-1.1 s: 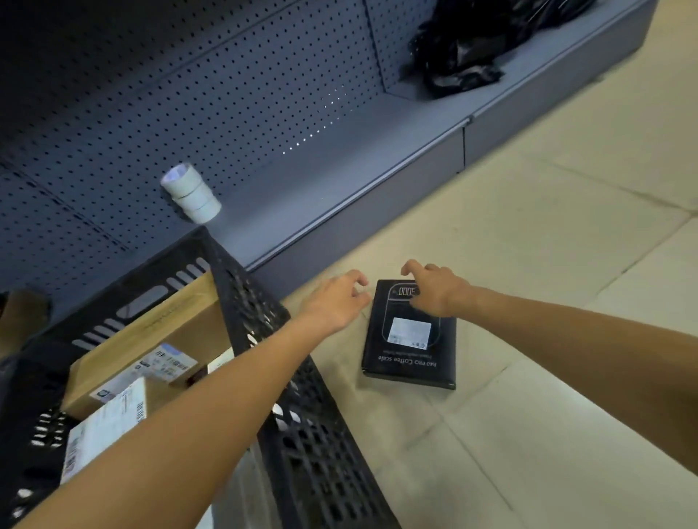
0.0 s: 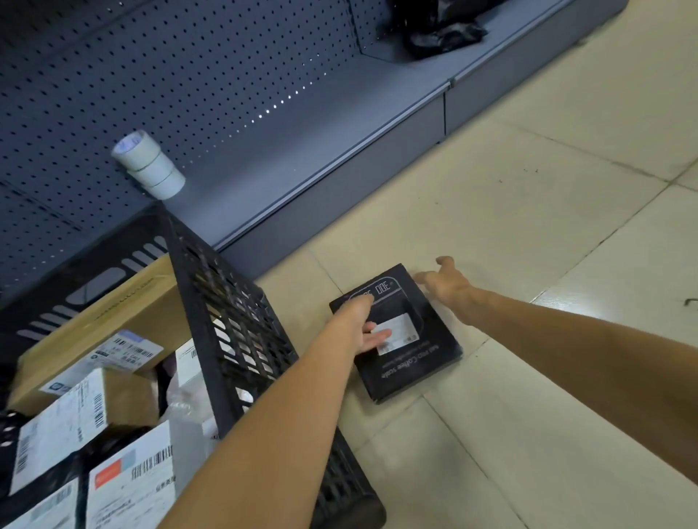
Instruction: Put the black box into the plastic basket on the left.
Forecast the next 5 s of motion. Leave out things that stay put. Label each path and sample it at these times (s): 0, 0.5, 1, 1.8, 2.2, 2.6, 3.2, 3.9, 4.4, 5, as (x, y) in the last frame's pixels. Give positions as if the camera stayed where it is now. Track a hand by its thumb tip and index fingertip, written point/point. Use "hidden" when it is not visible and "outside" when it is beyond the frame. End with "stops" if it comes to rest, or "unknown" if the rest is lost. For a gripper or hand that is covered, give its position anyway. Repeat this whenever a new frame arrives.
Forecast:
black coffee scale box: (397, 332) (389, 335) (379, 284) (353, 229) (318, 196) (221, 178) outside outside outside outside
left hand: (374, 301)/(371, 312) (355, 308)/(361, 313) (309, 266)/(330, 273) (324, 271)/(319, 238) (286, 214)/(276, 200) (176, 212)/(174, 190) outside outside outside outside
right hand: (416, 275)/(439, 259) (408, 298)/(418, 293) (438, 213)/(417, 242) (425, 210)/(407, 230) (408, 204)/(389, 217) (339, 175)/(328, 186) (109, 234)/(88, 255) outside outside outside

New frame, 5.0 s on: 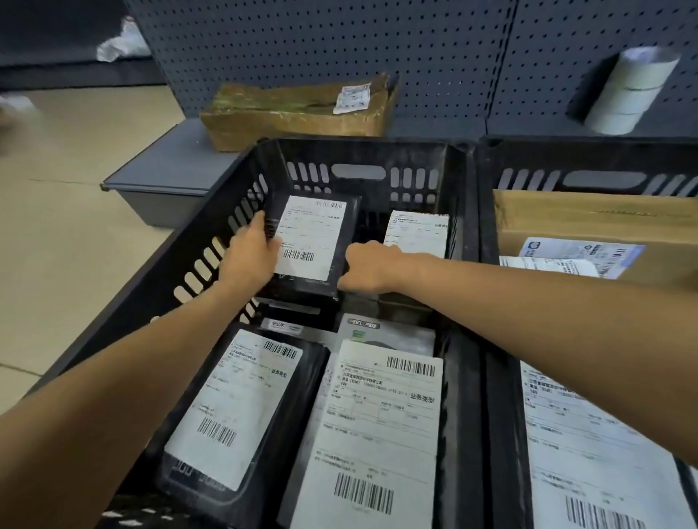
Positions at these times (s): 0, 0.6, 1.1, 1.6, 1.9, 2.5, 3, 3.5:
left hand: (276, 237)/(263, 221) (299, 257)/(295, 236) (324, 233)/(330, 221) (476, 171)/(487, 175) (662, 222)/(676, 228) outside outside outside
right hand: (341, 278)/(353, 274) (345, 291)/(331, 268) (359, 261)/(344, 266) (573, 222)/(532, 227) outside outside outside outside

